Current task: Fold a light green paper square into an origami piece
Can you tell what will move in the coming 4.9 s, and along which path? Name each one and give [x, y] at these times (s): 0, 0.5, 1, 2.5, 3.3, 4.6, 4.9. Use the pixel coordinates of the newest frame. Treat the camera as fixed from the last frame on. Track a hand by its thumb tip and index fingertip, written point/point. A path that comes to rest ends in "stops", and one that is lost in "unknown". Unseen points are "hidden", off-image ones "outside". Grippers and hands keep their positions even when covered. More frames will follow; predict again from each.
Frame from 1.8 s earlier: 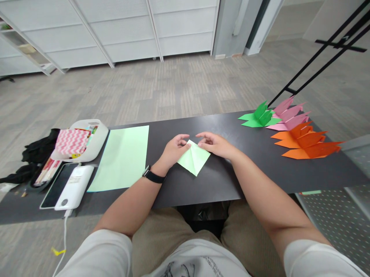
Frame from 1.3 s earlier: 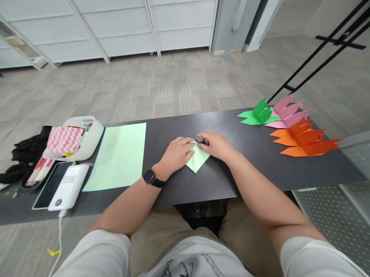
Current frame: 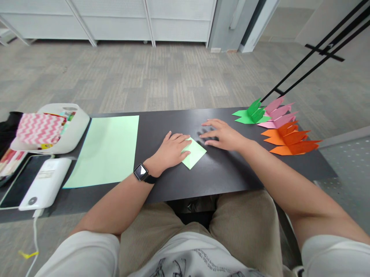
left hand: [189, 152]/[193, 144] [188, 148]/[190, 140] [185, 147]/[191, 139] [188, 150]/[192, 147] [191, 164]/[193, 152] [181, 147]/[182, 145] [191, 158]/[192, 154]
right hand: [205, 144]/[199, 139] [196, 144]/[190, 139] [198, 145]/[190, 140] [197, 145]/[190, 140] [199, 148]/[193, 141] [196, 153]/[190, 146] [197, 153]/[190, 146]

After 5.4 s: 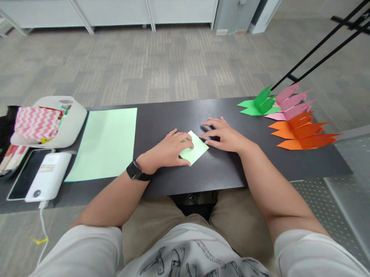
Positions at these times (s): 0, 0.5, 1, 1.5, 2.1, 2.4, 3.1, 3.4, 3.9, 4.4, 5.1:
left hand: [189, 163]/[192, 150] [188, 158]/[193, 147] [188, 155]/[192, 147] [189, 160]/[192, 145] [190, 157]/[196, 145] [190, 150]/[194, 146] [189, 150]/[193, 147] [189, 150]/[193, 147] [190, 150]/[194, 146] [190, 150]/[194, 146] [188, 147]/[193, 145]
right hand: [207, 142]/[200, 138] [208, 142]/[200, 139] [202, 139]/[199, 140] [199, 138]/[198, 138] [199, 135]/[200, 136] [198, 135]/[199, 136] [196, 136]/[197, 135] [196, 135]/[197, 135] [200, 130]/[199, 130] [204, 135]/[200, 135] [204, 148]/[197, 145]

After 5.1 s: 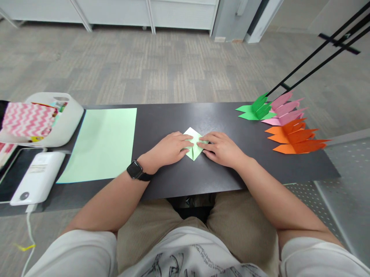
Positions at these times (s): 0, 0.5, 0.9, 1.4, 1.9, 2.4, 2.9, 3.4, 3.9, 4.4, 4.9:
left hand: [189, 149]/[194, 147] [189, 151]/[194, 147] [189, 151]/[194, 147] [189, 151]/[194, 147] [189, 151]/[195, 146] [189, 151]/[195, 146] [190, 151]/[194, 147] [191, 153]/[195, 149] [192, 153]/[196, 147] [192, 156]/[196, 147] [193, 159]/[196, 148]
right hand: [204, 151]/[197, 147] [204, 159]/[194, 158] [204, 163]/[194, 165] [203, 160]/[195, 159] [204, 161]/[194, 161] [205, 160]/[195, 158] [203, 157]/[193, 153] [203, 155]/[194, 153] [203, 153]/[193, 151] [207, 141]/[199, 138] [207, 140]/[200, 135]

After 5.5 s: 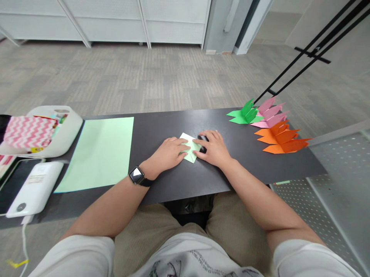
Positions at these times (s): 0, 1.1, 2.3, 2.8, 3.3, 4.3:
left hand: [186, 153]/[190, 151] [176, 146]/[180, 148] [182, 148]/[180, 146] [184, 147]/[182, 143] [182, 145]/[181, 142] [180, 143]/[177, 143]
right hand: [195, 151]/[193, 142] [198, 158]/[192, 148] [192, 161]/[188, 158] [191, 161]/[187, 155] stops

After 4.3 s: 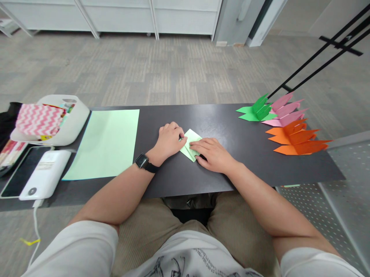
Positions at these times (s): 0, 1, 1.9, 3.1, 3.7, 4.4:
left hand: [185, 138]/[182, 138] [184, 136]/[182, 138] [183, 150]/[183, 150] [184, 179]/[191, 158] [185, 176]/[192, 159] [185, 182]/[194, 165]

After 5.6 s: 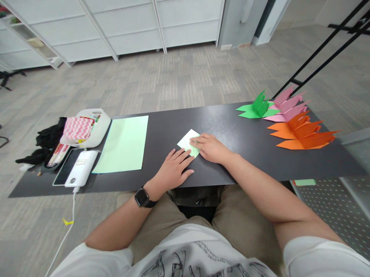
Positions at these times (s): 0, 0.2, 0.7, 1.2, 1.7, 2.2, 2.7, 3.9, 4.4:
left hand: [192, 170]/[194, 158] [192, 170]/[193, 156] [191, 165]/[194, 156] [190, 166]/[193, 155] [187, 158]/[190, 152] [185, 156]/[188, 149] [183, 150]/[186, 142] [186, 172]/[193, 157] [186, 168]/[193, 158]

